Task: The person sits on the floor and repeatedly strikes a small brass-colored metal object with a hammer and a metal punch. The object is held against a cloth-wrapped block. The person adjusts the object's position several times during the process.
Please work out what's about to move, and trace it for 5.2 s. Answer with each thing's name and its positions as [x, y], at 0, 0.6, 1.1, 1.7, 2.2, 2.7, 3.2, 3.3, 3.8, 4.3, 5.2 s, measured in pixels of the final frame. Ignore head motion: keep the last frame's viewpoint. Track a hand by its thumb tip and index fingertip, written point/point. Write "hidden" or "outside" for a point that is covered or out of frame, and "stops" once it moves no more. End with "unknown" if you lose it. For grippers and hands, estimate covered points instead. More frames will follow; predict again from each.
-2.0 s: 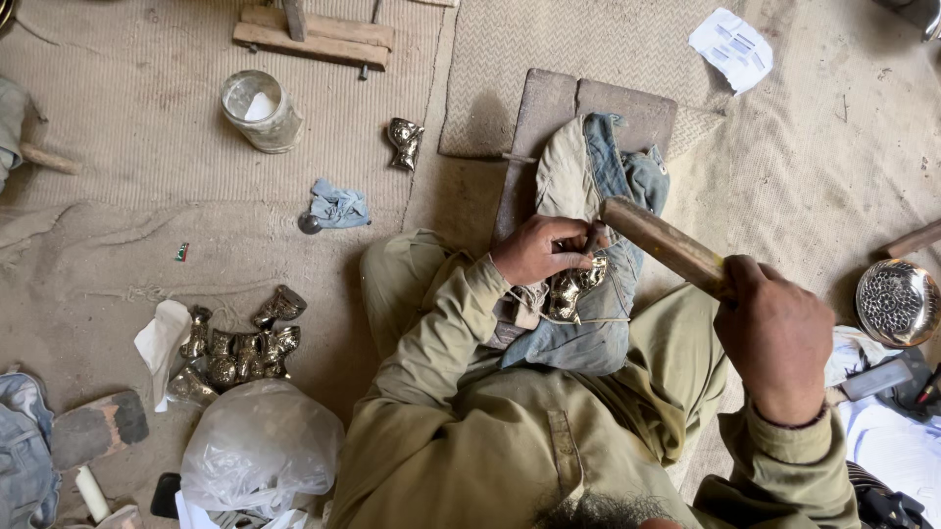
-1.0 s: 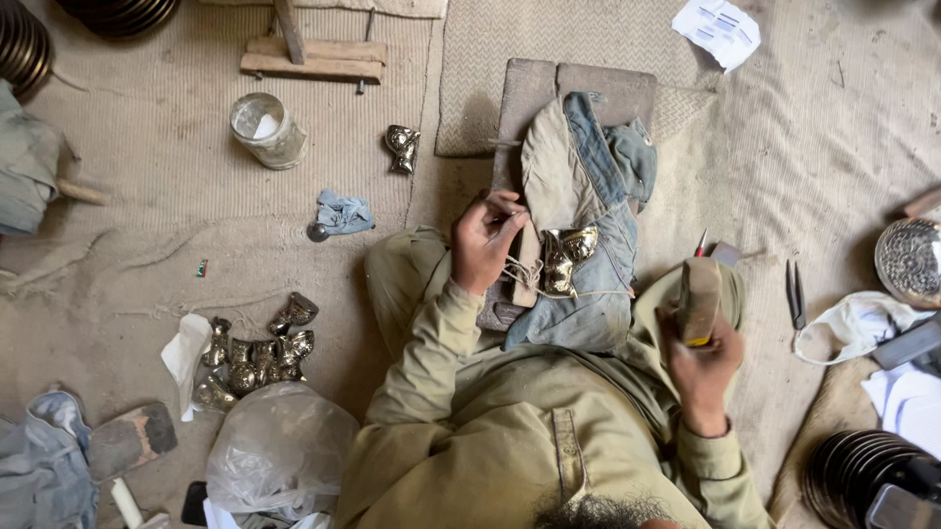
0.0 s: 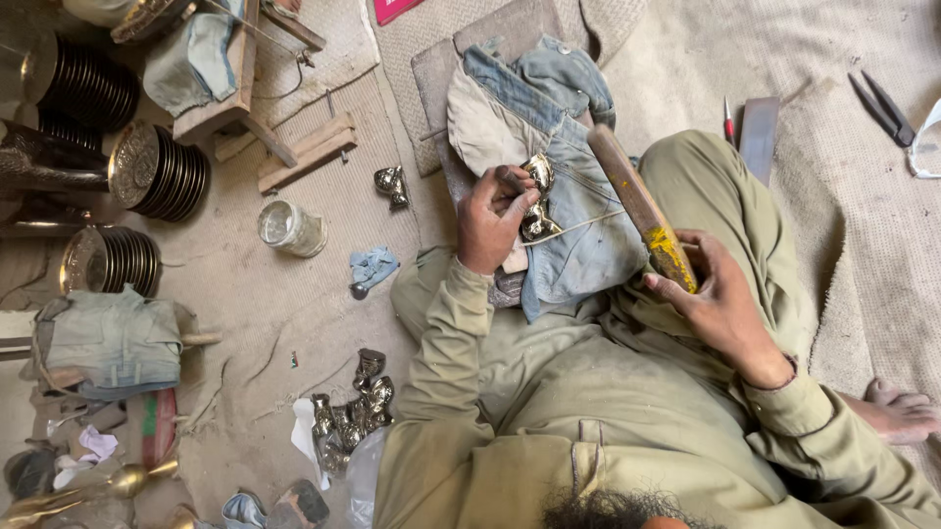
wooden striking stick with yellow paint: [643, 210] [628, 205] [611, 207] [607, 193] [608, 183] [604, 195] [607, 182] [604, 181] [625, 185] [660, 211] [611, 181]
small metal punch: [513, 182] [544, 195] [543, 197] [541, 187] [541, 189] [542, 189] [542, 183] [544, 181] [485, 175] [539, 190] [542, 190]
left hand: [533, 194]/[523, 178] [554, 212]/[552, 182] [553, 208]/[543, 182] [546, 206]/[538, 182] [545, 209]/[545, 179] [550, 203]/[543, 177] [550, 202]/[549, 167] [550, 204]/[549, 168] [512, 178]/[501, 157] [549, 207]/[541, 174] [554, 210]/[551, 170]
right hand: [645, 279]/[663, 233] [653, 260]/[673, 213] [635, 261]/[661, 217] [628, 243]/[654, 206] [635, 241]/[666, 200] [633, 256]/[654, 214] [636, 240]/[669, 205] [632, 246]/[660, 211] [657, 247]/[686, 213] [644, 245]/[663, 228] [673, 190]/[667, 186]

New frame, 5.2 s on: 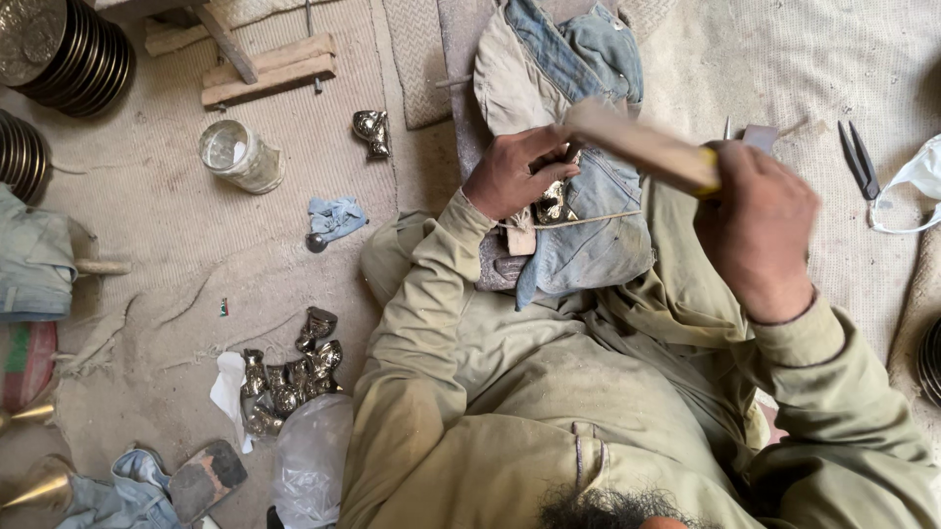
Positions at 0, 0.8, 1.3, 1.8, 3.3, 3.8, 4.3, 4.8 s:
wooden striking stick with yellow paint: [650, 150] [654, 156] [662, 169] [650, 159] [641, 100] [621, 124] [639, 103] [637, 109]
small metal punch: [569, 151] [570, 154] [570, 158] [560, 136] [570, 138] [570, 144] [569, 135] [568, 130]
right hand: [716, 168]/[712, 162] [726, 176]/[717, 161] [730, 189]/[716, 172] [700, 186]/[699, 164] [692, 121]/[690, 110] [703, 131]/[685, 115] [683, 133]/[677, 119] [715, 123]/[711, 118]

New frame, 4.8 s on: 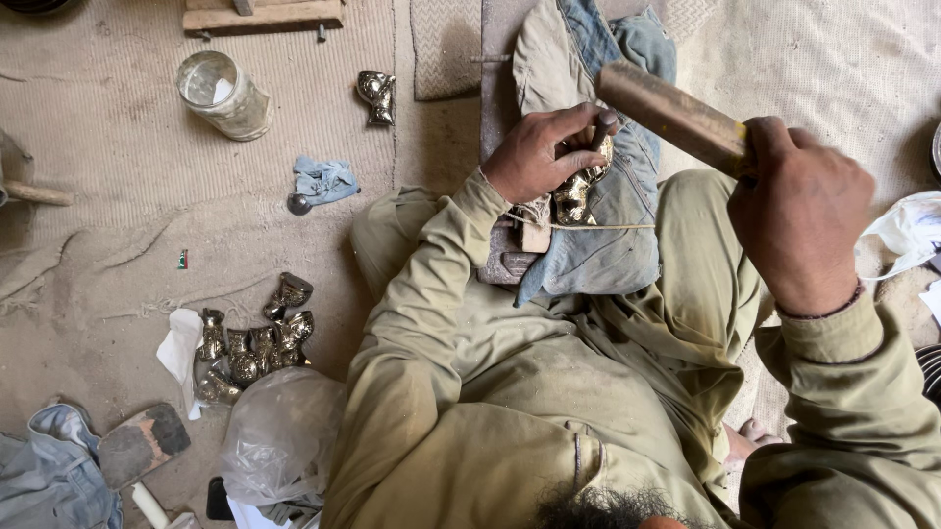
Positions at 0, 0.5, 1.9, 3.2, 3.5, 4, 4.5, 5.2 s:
wooden striking stick with yellow paint: [681, 122] [684, 104] [698, 71] [673, 85] [663, 107] [662, 104] [686, 86] [675, 101]
left hand: [603, 165]/[608, 123] [604, 167]/[613, 125] [600, 160]/[595, 97] [599, 160]/[592, 93] [601, 160]/[600, 98] [604, 161]/[607, 107] [601, 162]/[602, 118] [603, 161]/[600, 89]
right hand: [755, 152]/[752, 146] [746, 143]/[745, 126] [742, 118]/[734, 102] [747, 110]/[732, 101] [751, 119]/[741, 122] [745, 106]/[737, 108] [755, 126]/[739, 106] [757, 119]/[742, 103]

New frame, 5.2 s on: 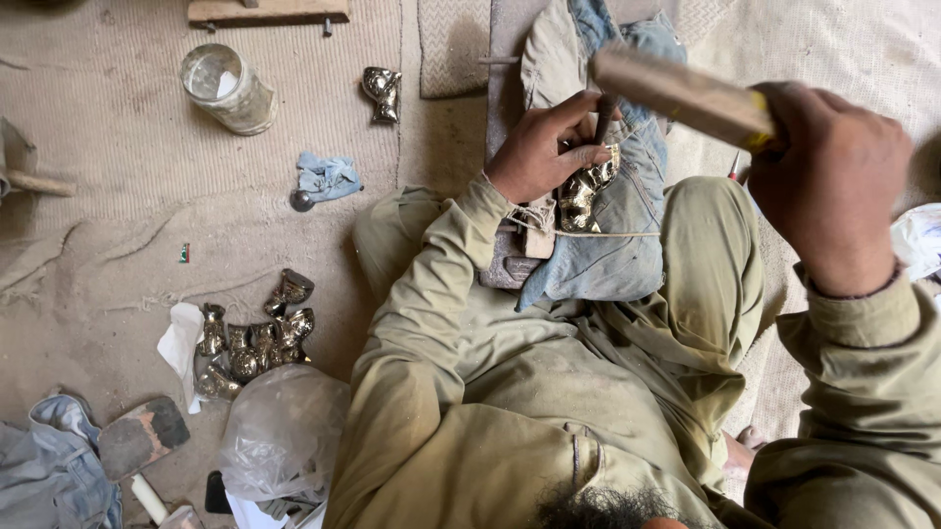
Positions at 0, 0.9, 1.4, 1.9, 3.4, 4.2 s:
wooden striking stick with yellow paint: [688, 98] [766, 215] [724, 172] [708, 132] [688, 134] [707, 97]
small metal punch: [603, 121] [400, 155] [588, 138] [613, 135] [608, 149] [607, 149]
left hand: [611, 156]/[612, 83] [433, 163]/[405, 143] [606, 155]/[596, 135] [621, 160]/[620, 114] [614, 173]/[613, 123] [613, 179]/[613, 127]
right hand: [770, 120]/[755, 102] [697, 253]/[706, 242] [702, 232]/[721, 202] [735, 191]/[759, 161] [735, 187]/[753, 162] [751, 156]/[780, 143]

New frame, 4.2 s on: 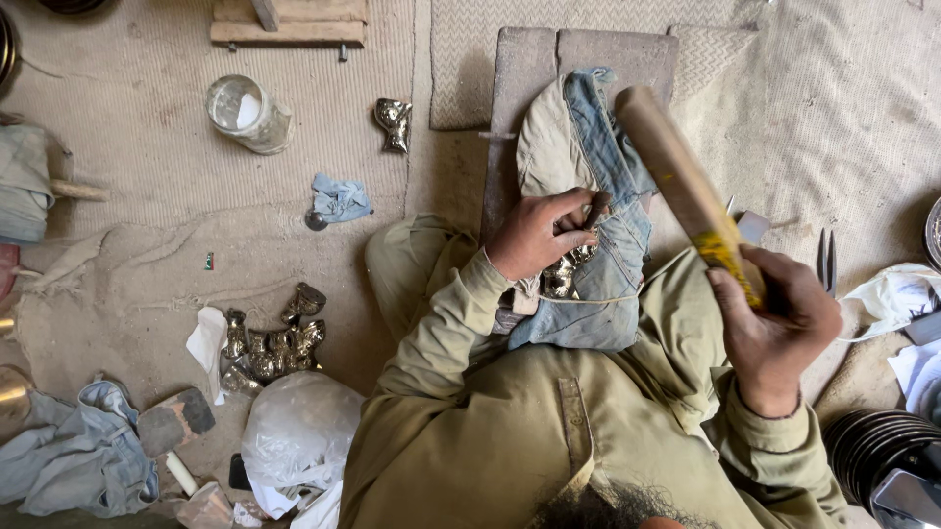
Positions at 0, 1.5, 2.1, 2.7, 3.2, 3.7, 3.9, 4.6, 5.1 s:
wooden striking stick with yellow paint: [690, 195] [654, 228] [662, 214] [665, 220] [669, 217] [652, 235] [641, 239] [689, 258] [717, 211]
small metal punch: [594, 210] [589, 219] [592, 216] [589, 220] [585, 220] [583, 222] [580, 228] [574, 202] [621, 202]
left hand: [597, 240]/[602, 188] [595, 245]/[598, 208] [593, 246]/[598, 207] [591, 246]/[598, 212] [589, 246]/[598, 212] [589, 246]/[591, 215] [589, 246]/[592, 220] [590, 222]/[586, 200] [618, 232]/[623, 184]
right hand: [720, 267]/[753, 258] [683, 292]/[714, 277] [693, 282]/[723, 269] [698, 281]/[731, 276] [696, 283]/[727, 278] [680, 294]/[707, 280] [675, 302]/[702, 285] [681, 324]/[724, 273] [710, 269]/[723, 229]

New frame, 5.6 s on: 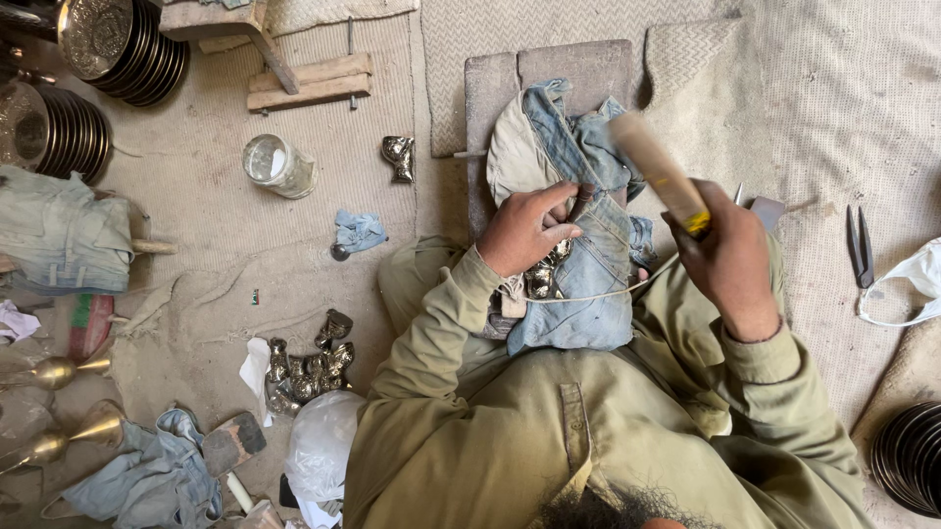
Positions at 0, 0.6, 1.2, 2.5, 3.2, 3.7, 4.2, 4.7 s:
wooden striking stick with yellow paint: [663, 176] [669, 177] [641, 191] [598, 204] [669, 245] [651, 248] [642, 241] [630, 244]
small metal punch: [579, 203] [582, 204] [580, 202] [518, 213] [561, 216] [574, 232] stops
left hand: [581, 233]/[579, 189] [581, 234]/[580, 190] [579, 232]/[579, 188] [538, 231]/[530, 206] [569, 244]/[569, 211] [578, 255]/[580, 215] stops
right hand: [667, 218]/[680, 188] [678, 215]/[688, 190] [676, 224]/[674, 194] [567, 251]/[577, 209] [651, 290]/[669, 266] [654, 272]/[669, 249] [671, 267]/[672, 246] [686, 272]/[674, 241]

